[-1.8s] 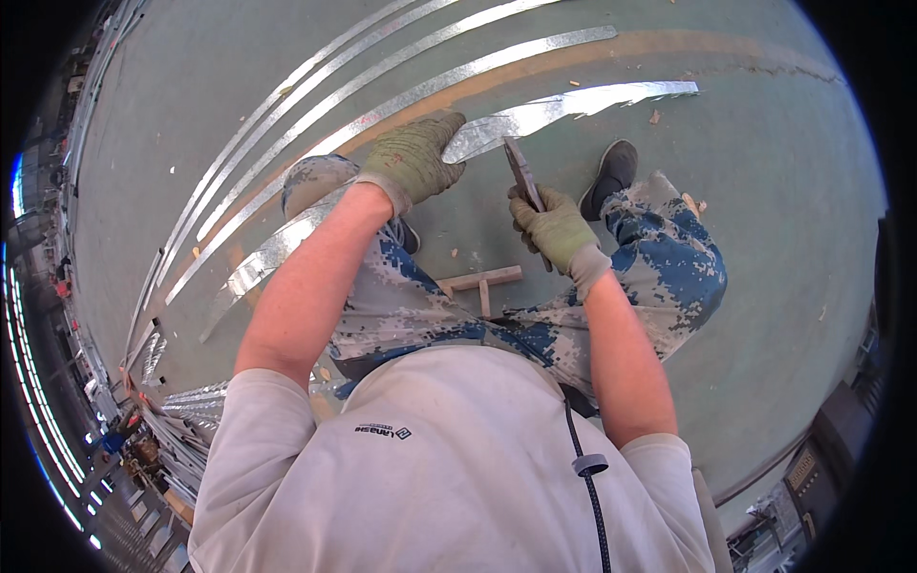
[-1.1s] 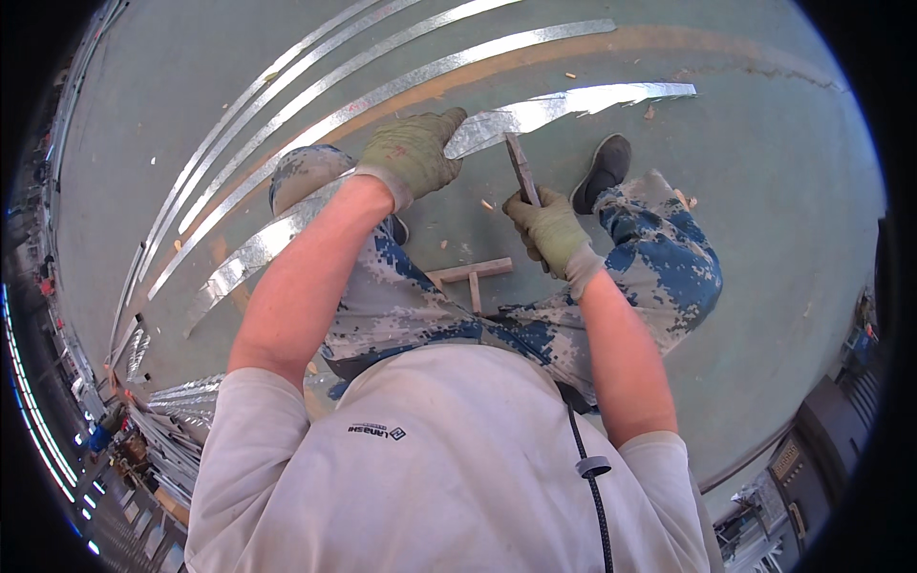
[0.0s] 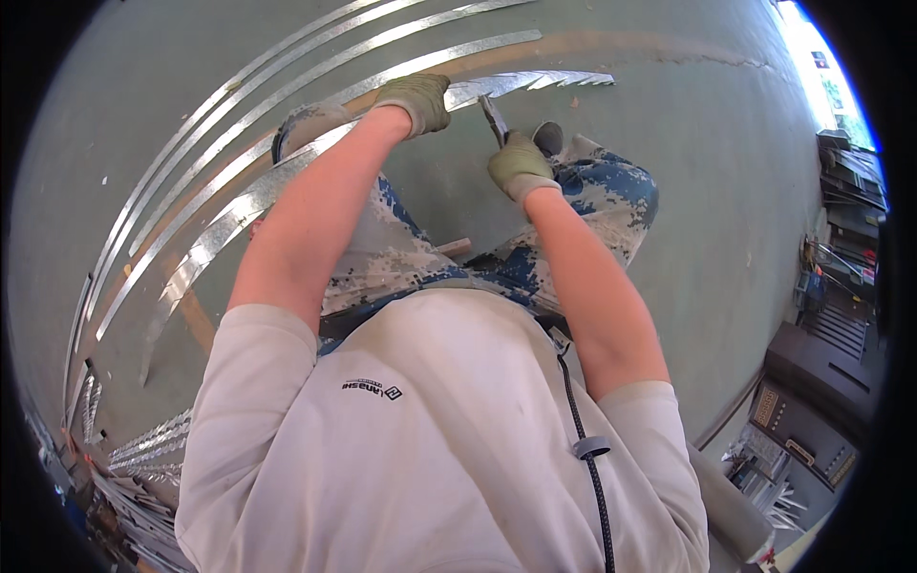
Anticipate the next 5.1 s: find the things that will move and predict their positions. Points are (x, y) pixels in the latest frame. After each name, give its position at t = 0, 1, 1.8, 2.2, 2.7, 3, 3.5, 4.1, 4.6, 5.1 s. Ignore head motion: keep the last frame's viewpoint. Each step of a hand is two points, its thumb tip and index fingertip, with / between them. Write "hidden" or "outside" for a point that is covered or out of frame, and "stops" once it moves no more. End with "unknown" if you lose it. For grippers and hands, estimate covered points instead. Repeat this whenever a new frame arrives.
long shiny metal strip with a notched edge: (458, 95) (444, 100) (435, 105) (429, 109) (437, 101) (433, 95) (447, 70) (417, 100) (422, 103) (425, 103)
metal pliers: (497, 125) (472, 149) (470, 152) (472, 147) (468, 146) (467, 137) (509, 110) (481, 148) (468, 144) (470, 143)
left hand: (441, 116)/(435, 91) (435, 102)/(426, 89) (423, 105)/(418, 97) (415, 114)/(410, 107) (427, 104)/(420, 95) (393, 143)/(386, 93) (385, 109)/(399, 67) (417, 120)/(399, 90) (421, 122)/(404, 91) (427, 120)/(407, 90)
right hand: (499, 152)/(506, 141) (467, 160)/(462, 170) (465, 158)/(459, 178) (474, 152)/(461, 180) (468, 151)/(448, 175) (470, 146)/(451, 169) (508, 117)/(482, 132) (475, 159)/(465, 168) (463, 156)/(454, 165) (464, 155)/(458, 163)

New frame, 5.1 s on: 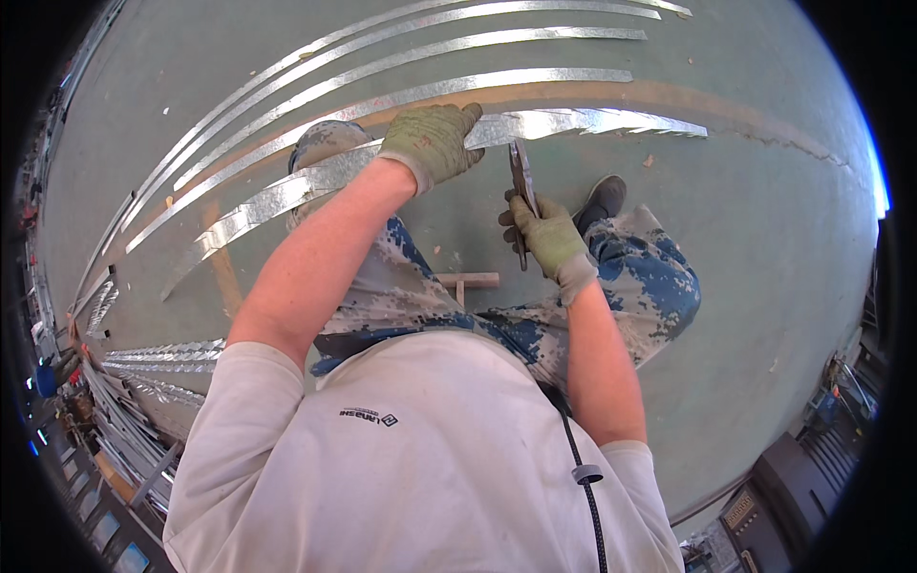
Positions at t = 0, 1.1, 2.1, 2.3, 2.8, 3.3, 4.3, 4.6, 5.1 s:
long shiny metal strip with a notched edge: (484, 132) (509, 128) (500, 130) (497, 128) (487, 131) (482, 134) (454, 133) (397, 147) (372, 141)
metal pliers: (521, 186) (538, 172) (513, 189) (510, 188) (503, 188) (499, 195) (497, 187) (508, 183) (573, 167)
left hand: (480, 152)/(469, 112) (474, 143)/(481, 124) (492, 127)/(484, 121) (489, 128)/(479, 119) (477, 126)/(470, 116) (473, 132)/(467, 126) (431, 140)/(425, 92) (297, 213)/(268, 165) (299, 187)/(306, 143)
right hand: (510, 199)/(504, 202) (533, 203)/(543, 200) (499, 201)/(499, 205) (496, 196)/(495, 199) (489, 200)/(490, 207) (487, 206)/(480, 222) (497, 198)/(474, 214) (505, 194)/(480, 206) (569, 177)/(537, 181)

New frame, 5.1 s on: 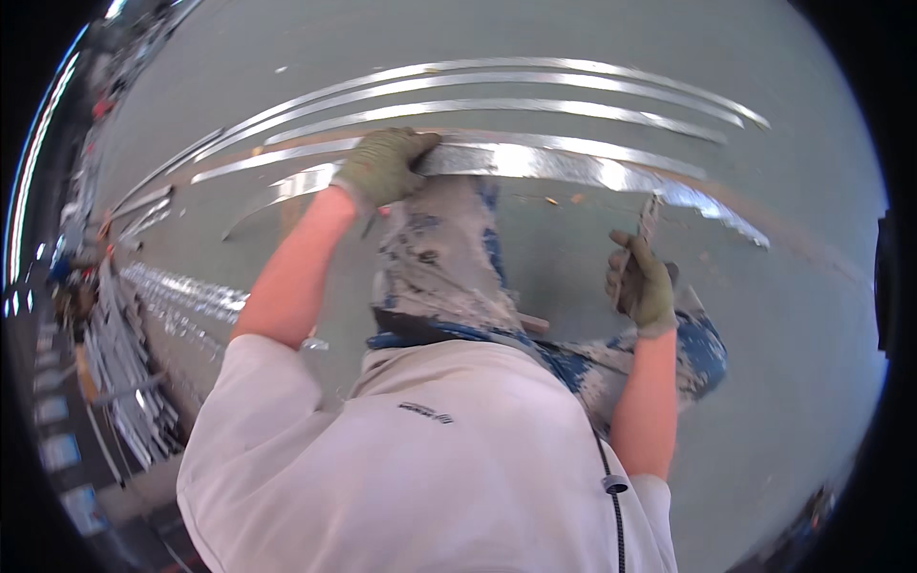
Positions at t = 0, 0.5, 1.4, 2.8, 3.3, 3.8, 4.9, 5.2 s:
long shiny metal strip with a notched edge: (494, 159) (559, 170) (599, 186) (611, 194) (613, 192) (604, 189) (593, 184) (592, 184)
metal pliers: (646, 232) (660, 239) (615, 246) (623, 234) (622, 233) (601, 243) (588, 235) (588, 235)
left hand: (418, 174)/(435, 140) (486, 190)/(488, 137) (599, 205)/(592, 163) (595, 206)/(588, 180) (601, 208)/(592, 182) (601, 186)/(595, 172) (589, 183)/(585, 166) (587, 183)/(582, 167)
right hand: (642, 239)/(614, 237) (650, 239)/(631, 236) (603, 254)/(597, 252) (612, 256)/(621, 257) (614, 258)/(624, 254) (587, 251)/(586, 250) (579, 243)/(574, 246) (580, 244)/(574, 248)

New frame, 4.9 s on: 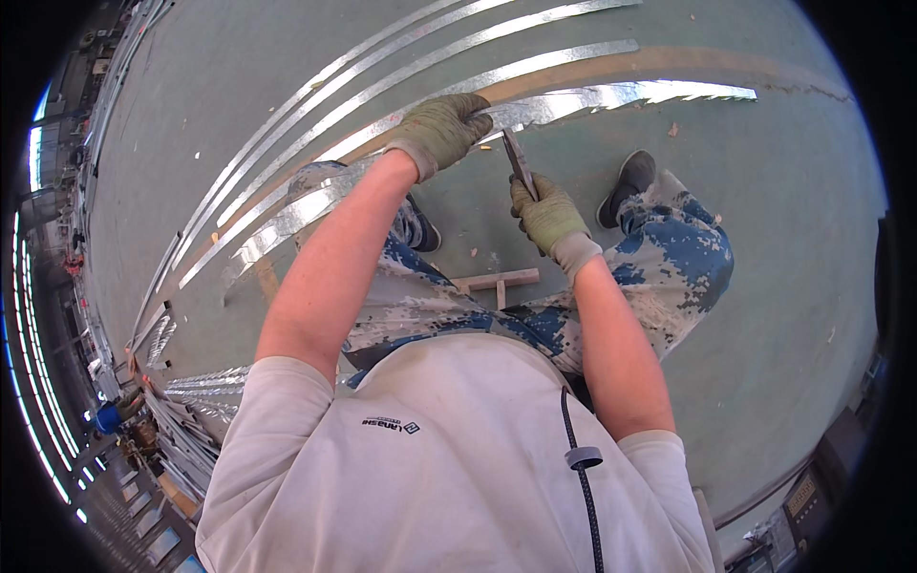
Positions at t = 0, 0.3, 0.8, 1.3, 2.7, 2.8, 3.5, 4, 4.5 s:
long shiny metal strip with a notched edge: (496, 117) (495, 118) (490, 122) (486, 128) (475, 114) (463, 119) (460, 105) (472, 121) (485, 119)
metal pliers: (520, 170) (520, 170) (517, 176) (516, 179) (531, 177) (531, 177) (533, 178) (533, 185) (537, 175)
left hand: (486, 121)/(478, 104) (484, 122)/(477, 106) (480, 123)/(475, 112) (476, 134)/(469, 125) (459, 135)/(436, 100) (422, 147)/(400, 107) (422, 143)/(427, 96) (482, 152)/(460, 101) (501, 140)/(479, 115)
right hand: (512, 185)/(513, 188) (514, 186)/(516, 190) (504, 189)/(506, 204) (510, 187)/(495, 211) (516, 192)/(503, 187) (515, 194)/(503, 189) (520, 190)/(507, 186) (520, 199)/(515, 188) (523, 191)/(524, 183)

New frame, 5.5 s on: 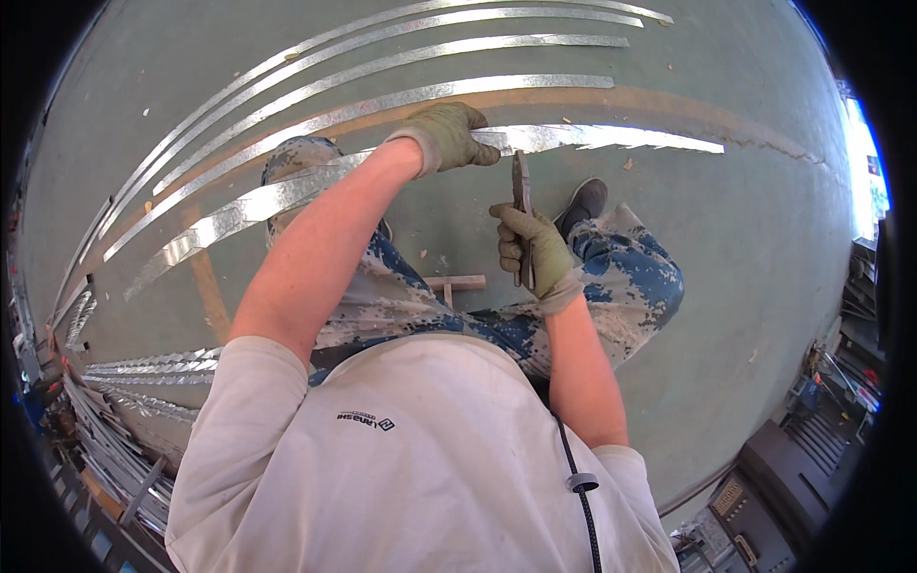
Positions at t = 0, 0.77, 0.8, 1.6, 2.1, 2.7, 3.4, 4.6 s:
long shiny metal strip with a notched edge: (487, 139) (514, 142) (513, 142) (469, 150) (450, 154) (445, 159) (440, 163) (420, 165)
metal pliers: (521, 198) (540, 185) (538, 185) (532, 198) (505, 195) (501, 196) (499, 201) (502, 190)
left hand: (495, 162)/(476, 125) (504, 159)/(498, 158) (502, 158)/(495, 157) (506, 149)/(505, 146) (497, 147)/(493, 145) (489, 153)/(484, 151) (475, 154)/(469, 155) (479, 151)/(474, 155)
right hand: (504, 212)/(499, 208) (531, 213)/(538, 209) (533, 213)/(541, 209) (519, 210)/(523, 208) (494, 211)/(493, 206) (491, 207)/(487, 210) (494, 212)/(480, 225) (504, 198)/(476, 212)

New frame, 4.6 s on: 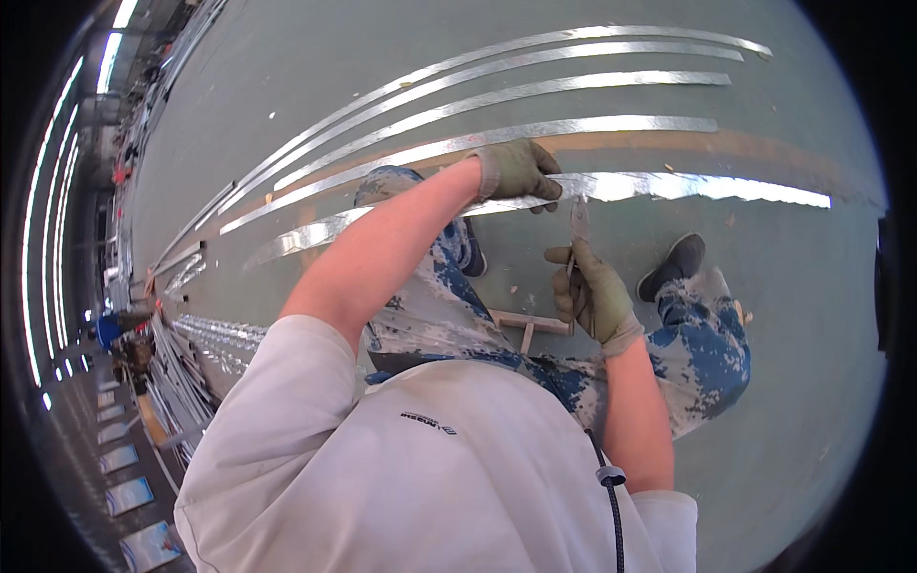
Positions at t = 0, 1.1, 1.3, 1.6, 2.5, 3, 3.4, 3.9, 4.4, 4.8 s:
long shiny metal strip with a notched edge: (502, 205) (495, 185) (533, 159) (475, 186) (466, 194) (466, 193) (466, 194) (470, 192) (473, 190) (468, 197)
metal pliers: (580, 238) (606, 235) (649, 213) (664, 227) (606, 276) (609, 265) (599, 263) (601, 260) (604, 261) (596, 265)
left hand: (559, 196)/(556, 199) (468, 203)/(497, 157) (500, 181)/(535, 133) (549, 196)/(569, 148) (545, 205)/(544, 172) (553, 202)/(549, 172) (549, 204)/(547, 174) (549, 204)/(551, 172) (554, 202)/(557, 173) (544, 206)/(546, 174)
right hand: (580, 246)/(553, 257) (596, 249)/(575, 238) (637, 238)/(615, 217) (653, 242)/(637, 220) (584, 286)/(579, 278) (595, 274)/(588, 274) (587, 278)/(580, 278) (588, 276)/(585, 277) (588, 277)/(585, 279) (582, 279)/(577, 281)

